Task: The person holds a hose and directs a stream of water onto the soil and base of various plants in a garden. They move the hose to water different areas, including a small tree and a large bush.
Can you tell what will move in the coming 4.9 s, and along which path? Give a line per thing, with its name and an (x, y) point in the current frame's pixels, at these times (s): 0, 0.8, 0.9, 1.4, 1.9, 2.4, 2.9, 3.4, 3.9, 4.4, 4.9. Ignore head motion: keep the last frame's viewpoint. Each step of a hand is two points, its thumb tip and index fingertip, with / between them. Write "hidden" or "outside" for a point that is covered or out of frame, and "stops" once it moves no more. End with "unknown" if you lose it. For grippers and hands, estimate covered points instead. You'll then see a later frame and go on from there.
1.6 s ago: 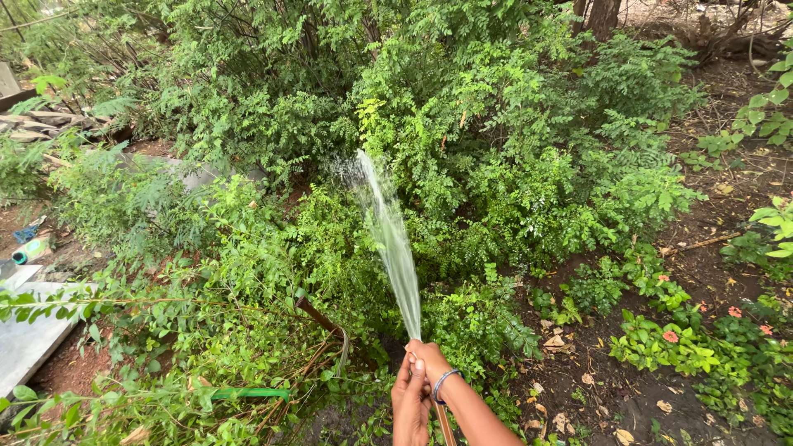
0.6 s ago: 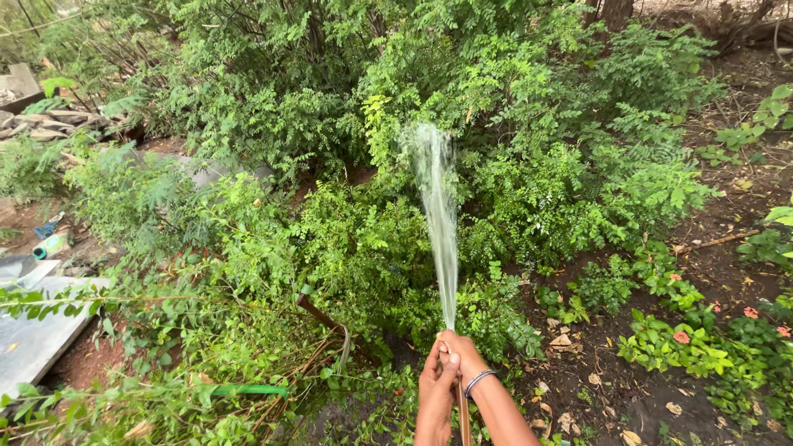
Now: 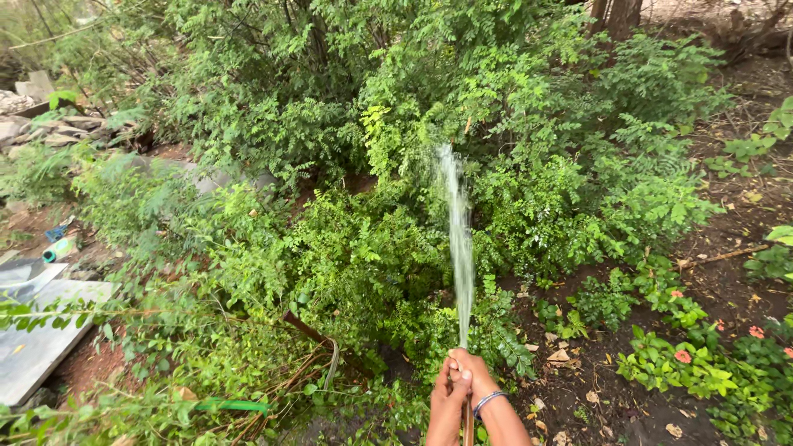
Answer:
orange-brown garden hose: (470, 424) (495, 416) (496, 417) (496, 415) (495, 416) (499, 416) (503, 416) (523, 422) stops
left hand: (465, 373)/(452, 358) (497, 361)/(478, 347) (497, 361)/(479, 349) (490, 355)/(474, 344) (491, 357)/(479, 347) (488, 353)/(479, 343) (496, 350)/(492, 343) (531, 358)/(518, 342) (534, 354)/(517, 341) (527, 350)/(508, 340) (528, 349)/(511, 338)
right hand: (453, 350)/(456, 365) (480, 337)/(483, 352) (478, 337)/(482, 350) (471, 334)/(475, 349) (473, 338)/(476, 353) (470, 335)/(475, 351) (476, 334)/(480, 348) (512, 335)/(512, 351) (516, 330)/(515, 347) stops

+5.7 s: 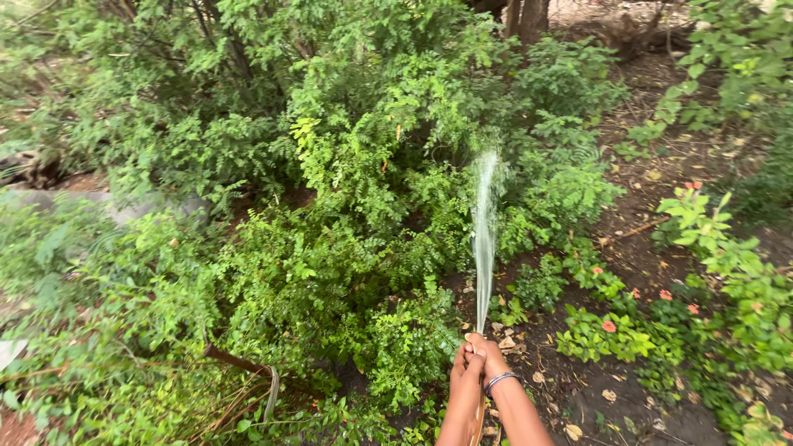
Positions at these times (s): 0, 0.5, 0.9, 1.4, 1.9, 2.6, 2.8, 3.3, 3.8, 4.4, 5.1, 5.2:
orange-brown garden hose: (480, 416) (511, 429) (516, 431) (515, 432) (503, 429) (508, 422) (508, 417) (511, 412) (507, 406) (508, 404) (502, 401) (501, 402)
left hand: (478, 351)/(467, 346) (516, 366)/(505, 357) (524, 370)/(512, 360) (526, 377)/(517, 365) (507, 368)/(507, 358) (506, 360)/(503, 347) (508, 354)/(505, 342) (504, 351)/(502, 337) (500, 346)/(496, 336) (503, 343)/(499, 332) (491, 342)/(486, 331) (491, 341)/(490, 330)
right hand: (467, 334)/(470, 347) (508, 345)/(507, 356) (518, 346)/(516, 361) (518, 352)/(516, 367) (500, 349)/(499, 362) (502, 341)/(500, 355) (503, 336)/(501, 351) (497, 333)/(495, 347) (491, 330)/(490, 343) (493, 325)/(492, 337) (482, 325)/(482, 338) (482, 325)/(482, 338)

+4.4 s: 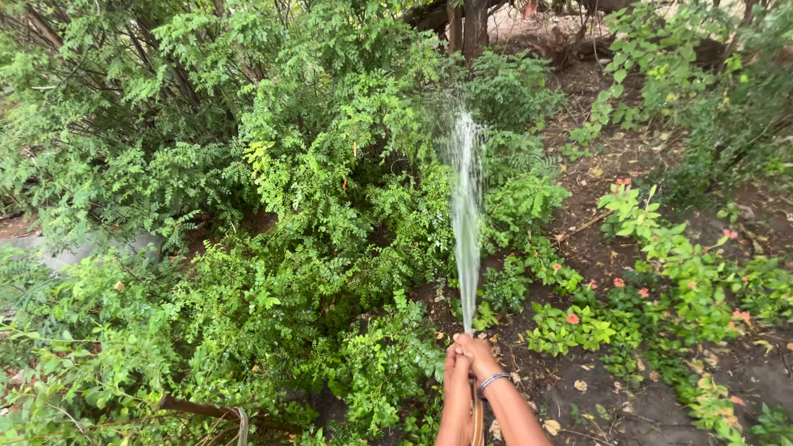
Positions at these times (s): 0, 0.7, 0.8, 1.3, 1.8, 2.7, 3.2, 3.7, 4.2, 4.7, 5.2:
orange-brown garden hose: (478, 416) (472, 414) (472, 415) (466, 417) (455, 413) (443, 426) (450, 437) (442, 443) (437, 442) outside outside
left hand: (467, 356)/(463, 344) (456, 356)/(451, 345) (456, 355)/(454, 343) (449, 350)/(448, 342) (435, 348)/(437, 344) (423, 374)/(421, 359) (444, 392)/(433, 375) (439, 399)/(428, 379) (434, 398)/(424, 377) (439, 402)/(429, 380) (395, 408)/(387, 387)
right hand: (457, 338)/(458, 350) (447, 339)/(448, 352) (447, 339)/(448, 352) (442, 336)/(442, 349) (427, 333)/(426, 349) (416, 361)/(416, 374) (431, 370)/(432, 385) (428, 377)/(427, 390) (422, 377)/(422, 391) (428, 378)/(426, 394) (386, 388)/(385, 404)

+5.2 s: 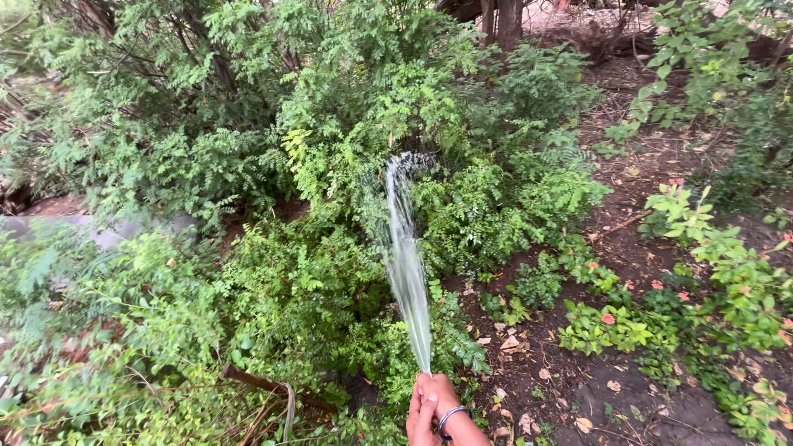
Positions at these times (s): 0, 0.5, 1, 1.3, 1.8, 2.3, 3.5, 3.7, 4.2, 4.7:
orange-brown garden hose: (439, 437) (490, 443) outside outside outside (511, 442) (539, 417) (540, 417) (517, 415) (462, 423)
left hand: (430, 394)/(420, 374) (487, 393)/(476, 371) (455, 395)/(447, 372) (426, 396)/(419, 378) (470, 395)/(458, 376) (515, 392)/(495, 369) (556, 368)/(528, 342) (554, 366)/(527, 344) (521, 363)/(496, 349) (444, 372)/(430, 358)
right hand: (420, 375)/(419, 390) (474, 375)/(470, 389) (441, 374)/(441, 390) (415, 377)/(414, 394) (455, 377)/(452, 392) (497, 363)/(497, 377) (530, 340)/(530, 352) (530, 339)/(531, 353) (496, 342)/(500, 355) (420, 359)/(425, 374)

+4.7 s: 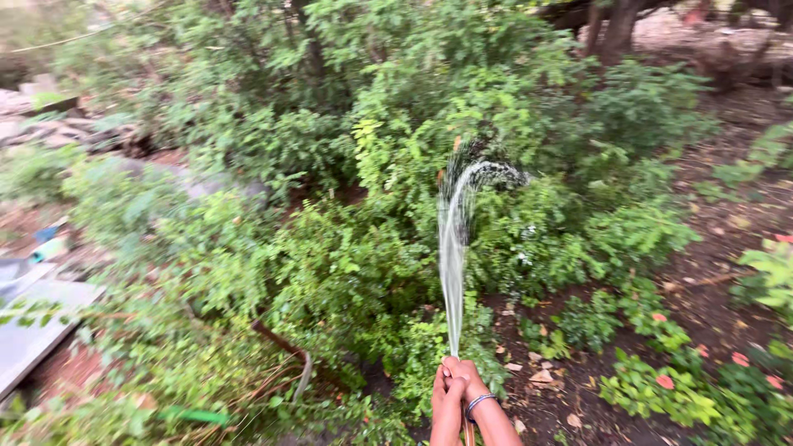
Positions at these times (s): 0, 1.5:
orange-brown garden hose: (470, 431) (451, 428)
left hand: (462, 376)/(453, 359) (438, 372)/(422, 357)
right hand: (443, 357)/(445, 373) (421, 356)/(424, 368)

